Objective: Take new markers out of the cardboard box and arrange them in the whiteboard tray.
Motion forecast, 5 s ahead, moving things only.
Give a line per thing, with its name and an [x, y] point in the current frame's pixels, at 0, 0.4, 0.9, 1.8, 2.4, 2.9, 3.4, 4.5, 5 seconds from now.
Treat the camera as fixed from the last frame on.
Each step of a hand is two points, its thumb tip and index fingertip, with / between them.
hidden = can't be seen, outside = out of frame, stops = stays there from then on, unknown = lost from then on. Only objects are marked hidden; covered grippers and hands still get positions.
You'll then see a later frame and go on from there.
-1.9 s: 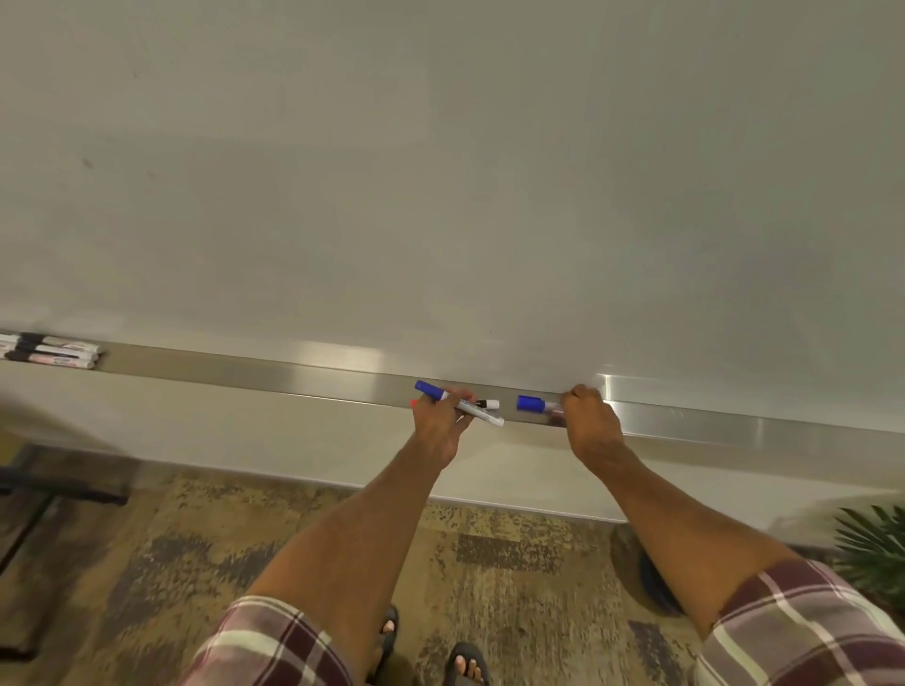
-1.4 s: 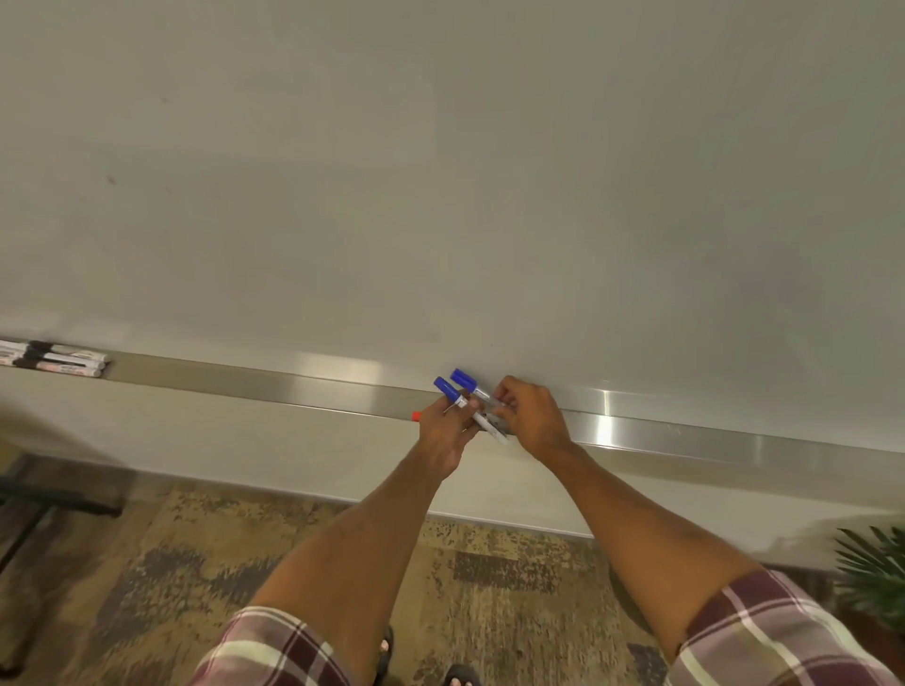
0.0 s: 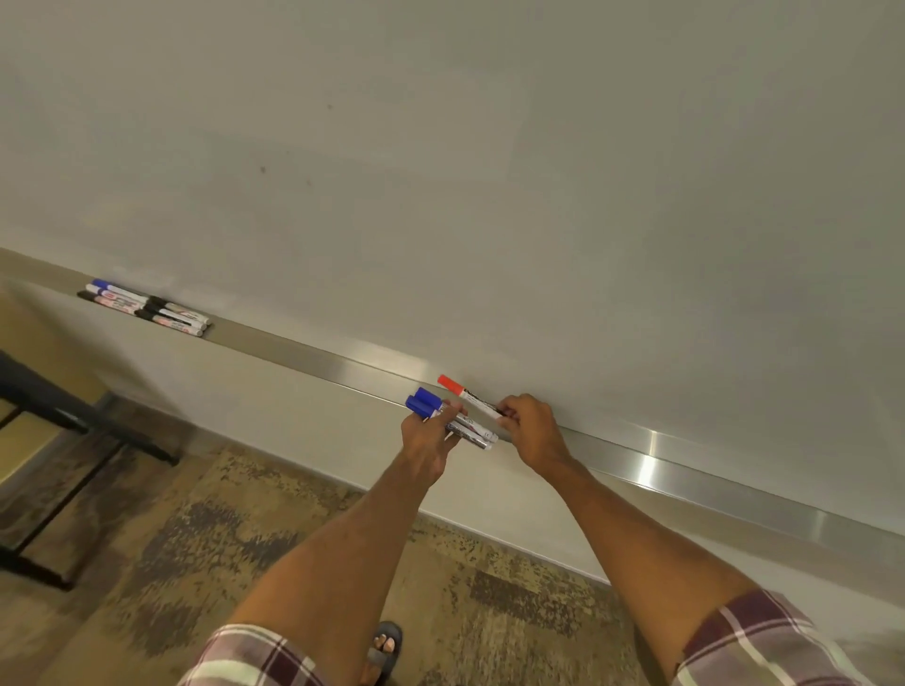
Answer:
blue-capped marker: [448, 424] [385, 425] [261, 421] [191, 365] [235, 341] [260, 356] [262, 357] [232, 342] [246, 346]
blue-capped marker: [457, 417] [393, 415] [270, 412] [201, 356] [243, 334] [266, 350] [271, 352] [240, 338] [254, 342]
red-capped marker: [475, 399] [376, 416] [188, 412] [123, 331] [199, 304] [230, 320] [240, 328] [231, 326] [250, 331]
left hand: [459, 409]/[450, 408] [391, 410]/[382, 408] [245, 404]/[244, 406] [167, 344]/[172, 348] [171, 293]/[178, 292] [226, 342]/[235, 308] [225, 351]/[231, 315] [181, 324]/[186, 296] [51, 318]/[42, 296]
right hand: [503, 420]/[497, 412] [421, 417]/[415, 408] [301, 382]/[291, 401] [195, 345]/[196, 336] [248, 323]/[248, 318] [258, 330]/[262, 325] [252, 339]/[275, 328] [190, 328]/[212, 309] [58, 320]/[84, 291]

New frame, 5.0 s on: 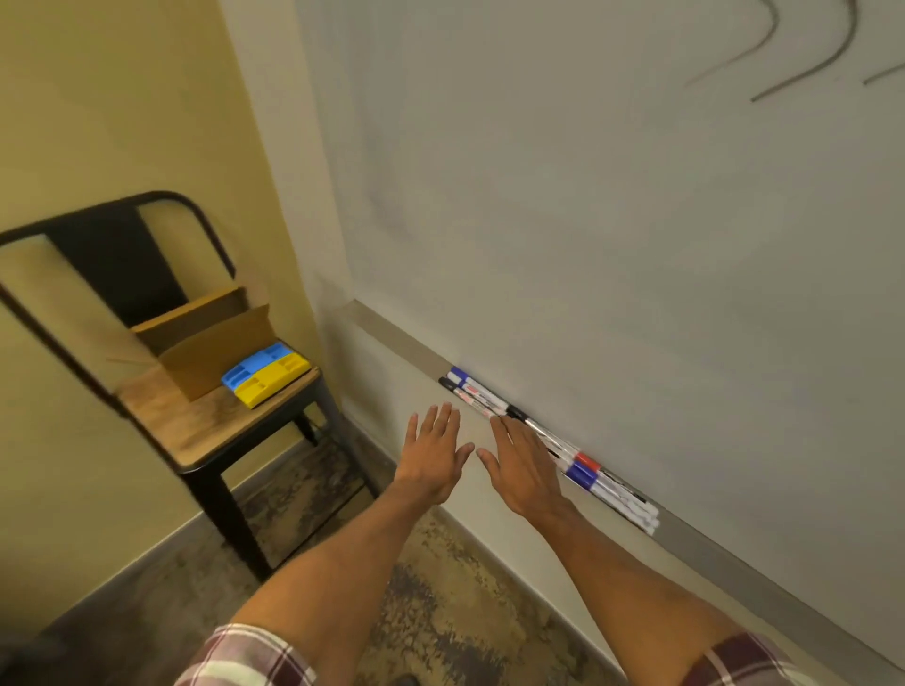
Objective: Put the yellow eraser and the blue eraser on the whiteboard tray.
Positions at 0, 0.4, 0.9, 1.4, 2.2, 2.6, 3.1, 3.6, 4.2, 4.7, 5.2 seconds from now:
yellow eraser: [273, 379] [273, 379] [273, 379] [273, 379] [276, 383] [281, 383] [317, 341] [362, 322] [414, 349] [423, 353] [423, 354]
left hand: [470, 438]/[454, 404] [362, 416]/[341, 387] [265, 390]/[242, 370] [262, 390]/[235, 374] [275, 393]/[247, 374] [259, 396]/[245, 357] [298, 347]/[295, 317] [342, 324]/[350, 294] [391, 343]/[408, 315] stops
right hand: [479, 446]/[495, 411] [371, 416]/[381, 381] [277, 388]/[284, 355] [273, 382]/[272, 350] [288, 385]/[275, 349] [291, 380]/[284, 357] [326, 347]/[325, 312] [368, 334]/[375, 300] [394, 391]/[422, 356] [419, 373]/[441, 339] [406, 378]/[432, 344]

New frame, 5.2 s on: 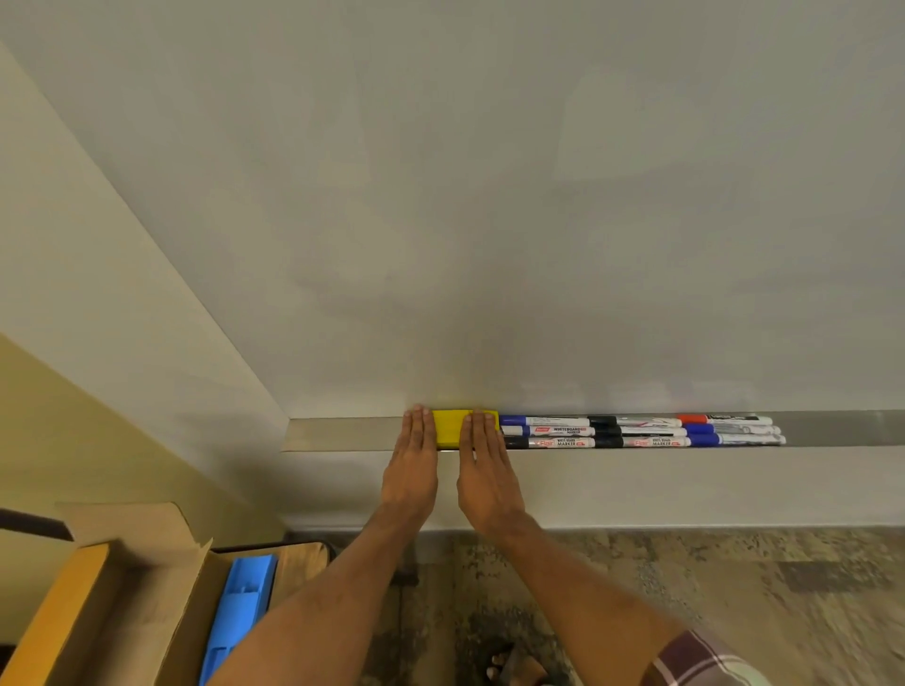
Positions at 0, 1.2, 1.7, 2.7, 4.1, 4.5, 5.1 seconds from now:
blue eraser: [238, 615] [238, 615] [238, 615] [237, 623] [346, 524] [472, 502] [721, 443]
left hand: [418, 455]/[417, 402] [423, 450]/[392, 418] [329, 518]/[263, 507] [273, 630]/[194, 668] [337, 574]/[291, 530] [466, 550]/[437, 496] [692, 474]/[690, 410]
right hand: [460, 472]/[470, 414] [446, 472]/[438, 419] [362, 535]/[328, 491] [277, 597]/[216, 578] [394, 515]/[346, 473] [526, 500]/[491, 450] [779, 464]/[764, 403]

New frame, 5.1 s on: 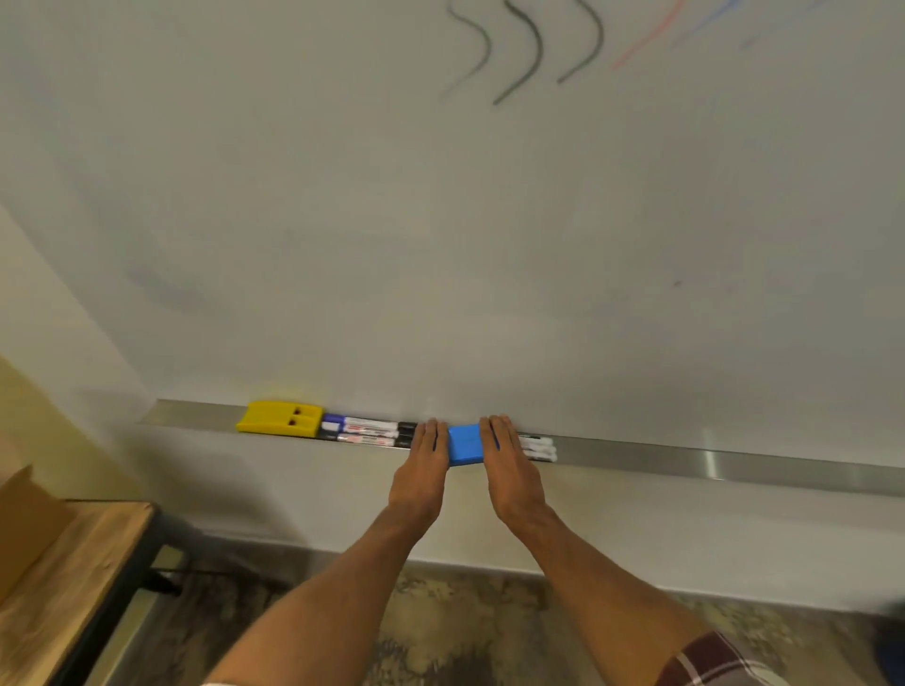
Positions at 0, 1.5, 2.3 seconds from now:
blue eraser: [465, 444] [611, 445] [605, 444]
left hand: [432, 465]/[434, 411] [581, 460]/[579, 417] [590, 466]/[573, 423]
right hand: [501, 464]/[490, 410] [629, 481]/[634, 427] [620, 477]/[623, 434]

